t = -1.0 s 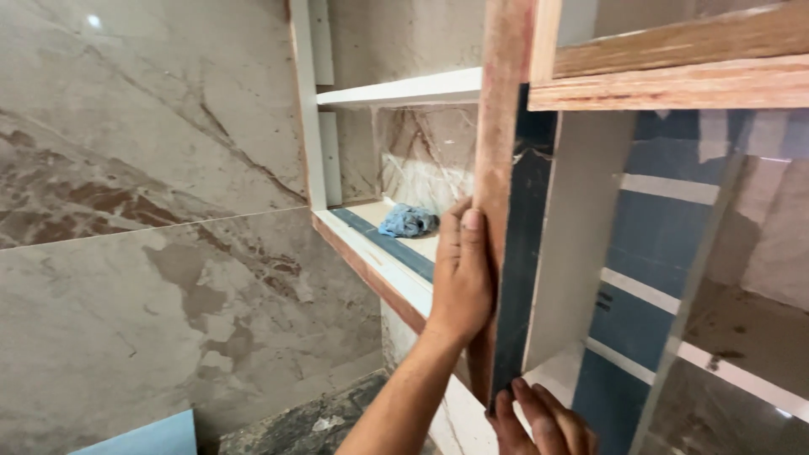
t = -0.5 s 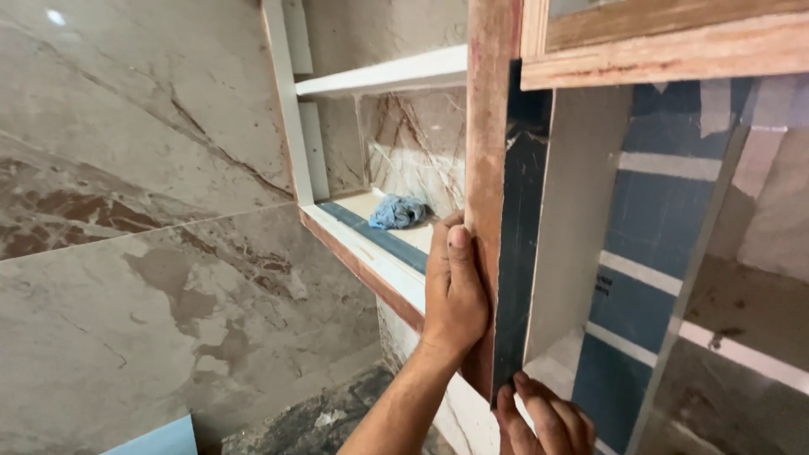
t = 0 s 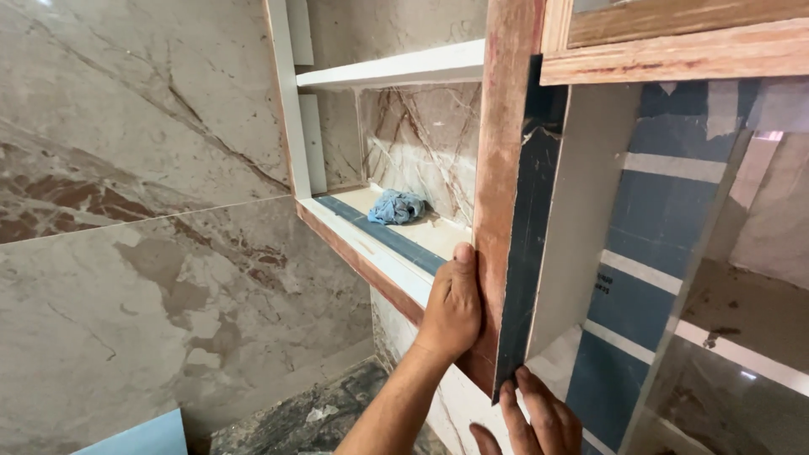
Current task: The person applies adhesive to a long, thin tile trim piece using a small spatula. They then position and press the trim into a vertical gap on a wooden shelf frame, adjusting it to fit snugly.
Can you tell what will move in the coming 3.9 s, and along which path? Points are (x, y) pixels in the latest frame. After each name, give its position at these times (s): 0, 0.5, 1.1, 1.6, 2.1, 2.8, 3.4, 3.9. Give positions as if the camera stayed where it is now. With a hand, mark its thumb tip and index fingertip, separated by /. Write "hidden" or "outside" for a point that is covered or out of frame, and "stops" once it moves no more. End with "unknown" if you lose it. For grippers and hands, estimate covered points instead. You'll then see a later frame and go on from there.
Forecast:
long dark blue tile trim strip: (528, 230) (537, 226) (540, 227) (550, 221) (554, 225) (497, 222) (504, 232) (505, 236)
left hand: (462, 248)/(495, 282) (468, 251)/(492, 283) (459, 248)/(483, 286) (460, 248)/(481, 287) (466, 249)/(485, 284) (448, 296)/(475, 276) (442, 341)/(426, 278) (444, 337)/(431, 277)
right hand: (480, 428)/(506, 386) (501, 402)/(511, 371) (511, 400)/(513, 377) (498, 399)/(498, 379) (501, 399)/(500, 383) (500, 435)/(524, 389) (508, 444)/(532, 399) (509, 448)/(532, 404)

